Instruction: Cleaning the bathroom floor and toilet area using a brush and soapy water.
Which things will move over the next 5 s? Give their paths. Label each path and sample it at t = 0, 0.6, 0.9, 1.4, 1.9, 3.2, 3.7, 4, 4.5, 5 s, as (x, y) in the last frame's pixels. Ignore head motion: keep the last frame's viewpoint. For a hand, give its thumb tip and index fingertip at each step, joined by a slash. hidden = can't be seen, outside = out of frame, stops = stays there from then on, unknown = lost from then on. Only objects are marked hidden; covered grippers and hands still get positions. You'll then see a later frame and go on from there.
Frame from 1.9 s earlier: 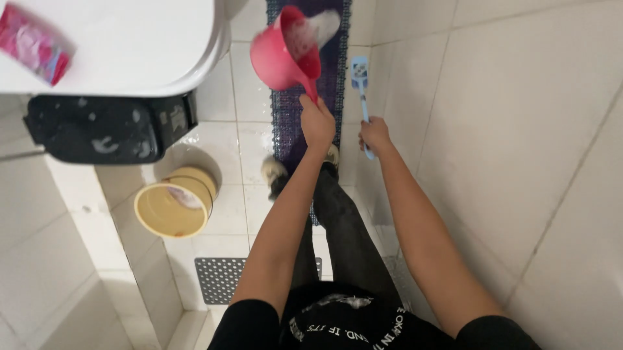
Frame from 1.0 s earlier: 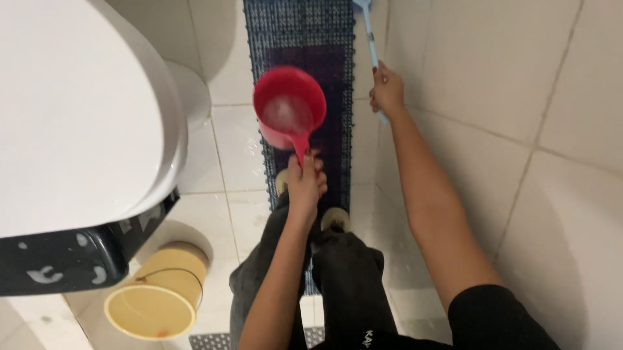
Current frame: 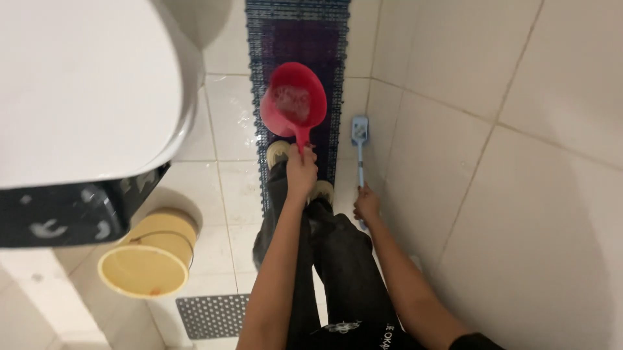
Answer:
red plastic water dipper: (293, 101) (229, 50) (251, 69) (248, 203) (173, 297) (135, 328) (224, 255) (274, 164) (235, 197) (227, 221)
light blue long-handled scrub brush: (360, 167) (339, 112) (360, 144) (372, 177) (293, 225) (276, 288) (340, 251) (393, 197) (358, 181) (260, 137)
left hand: (308, 147)/(310, 147) (298, 118)/(249, 87) (306, 143)/(264, 114) (278, 227)/(278, 224) (201, 307)/(200, 307) outside/(181, 345) (228, 265)/(241, 274) (252, 202)/(262, 217) (235, 216)/(261, 224) (232, 237)/(254, 240)
right hand: (361, 187)/(364, 179) (352, 151)/(350, 133) (369, 181)/(366, 164) (384, 209)/(378, 198) (313, 248)/(311, 236) (299, 318)/(298, 310) (358, 283)/(357, 276) (413, 238)/(404, 226) (376, 223)/(372, 206) (289, 149)/(280, 139)

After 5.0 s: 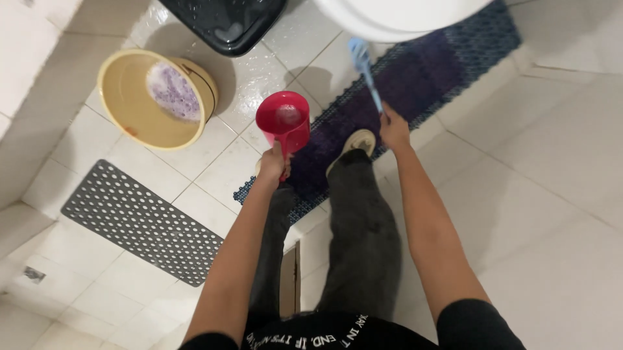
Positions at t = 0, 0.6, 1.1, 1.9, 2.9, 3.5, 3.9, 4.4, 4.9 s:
red plastic water dipper: (283, 122) (249, 119) (236, 135) (218, 150) (207, 166) (197, 186) (227, 166) (172, 133) (282, 198)
light blue long-handled scrub brush: (371, 86) (326, 106) (335, 83) (307, 109) (295, 154) (259, 135) (272, 115) (278, 74) (272, 76)
left hand: (275, 138)/(289, 156) (242, 145)/(259, 160) (227, 163)/(241, 178) (218, 180)/(235, 192) (208, 201)/(227, 212) (202, 218)/(221, 232) (259, 157)/(257, 159) (252, 92)/(221, 118) (307, 179)/(307, 176)
right hand: (383, 113)/(383, 100) (352, 135)/(352, 133) (346, 118)/(340, 118) (320, 137)/(319, 122) (306, 165)/(303, 162) (278, 154)/(275, 146) (291, 124)/(287, 125) (301, 79)/(295, 76) (288, 78)/(288, 78)

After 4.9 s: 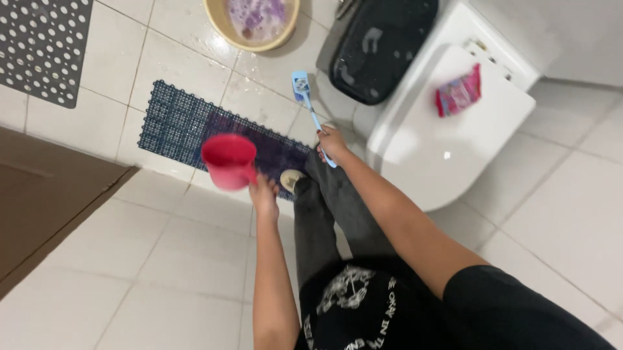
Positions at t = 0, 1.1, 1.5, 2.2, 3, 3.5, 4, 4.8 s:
red plastic water dipper: (230, 161) (244, 146) (254, 168) (254, 185) (256, 218) (264, 217) (272, 214) (266, 214)
light blue long-handled scrub brush: (313, 117) (315, 81) (291, 103) (306, 131) (265, 178) (274, 178) (279, 186) (245, 172)
left hand: (260, 175)/(258, 172) (273, 166)/(277, 162) (282, 180)/(285, 175) (284, 198)/(287, 193) (284, 223)/(289, 217) (290, 223)/(295, 216) (294, 221)/(300, 213) (289, 221)/(294, 214)
right hand: (319, 130)/(315, 127) (318, 100)/(316, 93) (315, 116)/(311, 107) (331, 138)/(325, 131) (284, 172)/(276, 168) (281, 168)/(284, 163) (278, 183)/(280, 179) (254, 160)/(257, 155)

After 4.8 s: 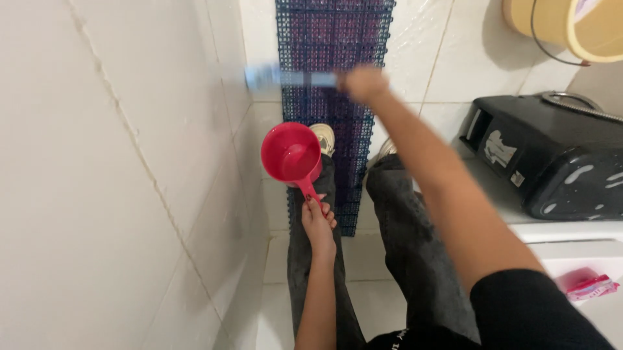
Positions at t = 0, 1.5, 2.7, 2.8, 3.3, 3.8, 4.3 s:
red plastic water dipper: (292, 156) (432, 62) outside outside outside outside (416, 45)
light blue long-handled scrub brush: (310, 79) (479, 147) outside outside outside outside outside
left hand: (310, 197)/(323, 196) (399, 154)/(403, 151) outside outside outside/(538, 8) outside/(620, 96) (434, 84)/(424, 100)
right hand: (341, 86)/(344, 86) (482, 185)/(467, 175) outside outside outside outside outside

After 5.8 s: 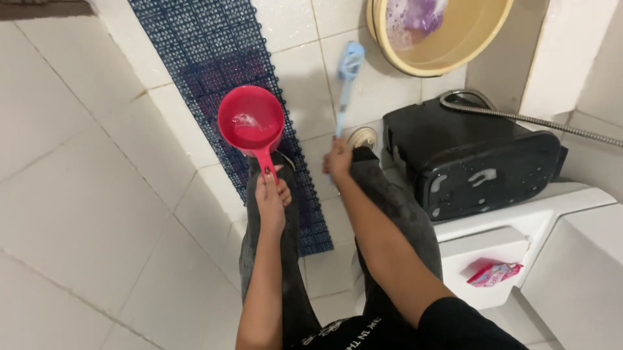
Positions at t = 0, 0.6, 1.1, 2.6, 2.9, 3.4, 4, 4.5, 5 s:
red plastic water dipper: (251, 121) (247, 118) (250, 112) outside outside outside outside (123, 6) (66, 6)
light blue long-handled scrub brush: (342, 109) (313, 106) (322, 80) outside outside outside outside outside outside
left hand: (268, 170)/(279, 166) (265, 169)/(277, 164) (265, 166)/(277, 162) outside (275, 23)/(269, 21) outside outside (177, 19)/(191, 18) (150, 27)/(164, 29)
right hand: (333, 136)/(328, 139) (324, 135)/(322, 129) (334, 111)/(337, 97) outside outside outside outside outside outside

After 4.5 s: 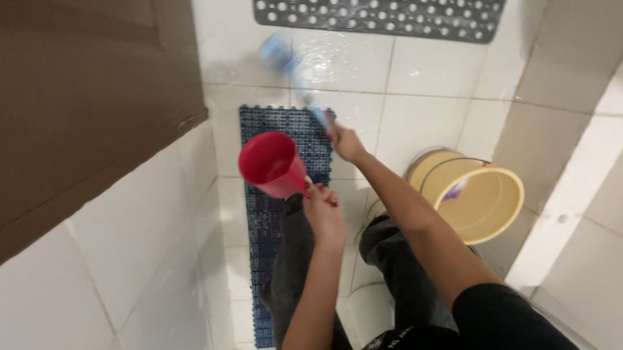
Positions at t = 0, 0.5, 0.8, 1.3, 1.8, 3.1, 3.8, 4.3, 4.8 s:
red plastic water dipper: (273, 164) (228, 151) (294, 158) (503, 247) (493, 215) (444, 164) (514, 211) (425, 148) (268, 36)
light blue long-handled scrub brush: (306, 95) (286, 119) (441, 134) (588, 314) (550, 314) (532, 281) (523, 309) (560, 268) (527, 88)
left hand: (310, 185)/(318, 186) (287, 184)/(293, 183) (315, 229)/(315, 226) (460, 294)/(443, 281) (474, 248)/(457, 244) (423, 185)/(423, 170) (479, 239)/(473, 236) (420, 201)/(426, 200) (307, 61)/(314, 62)
right hand: (335, 123)/(335, 107) (317, 144)/(309, 134) (441, 166)/(436, 160) outside/(561, 333) outside/(533, 335) (530, 327)/(520, 307) outside/(509, 333) (556, 328)/(539, 297) (527, 159)/(512, 135)

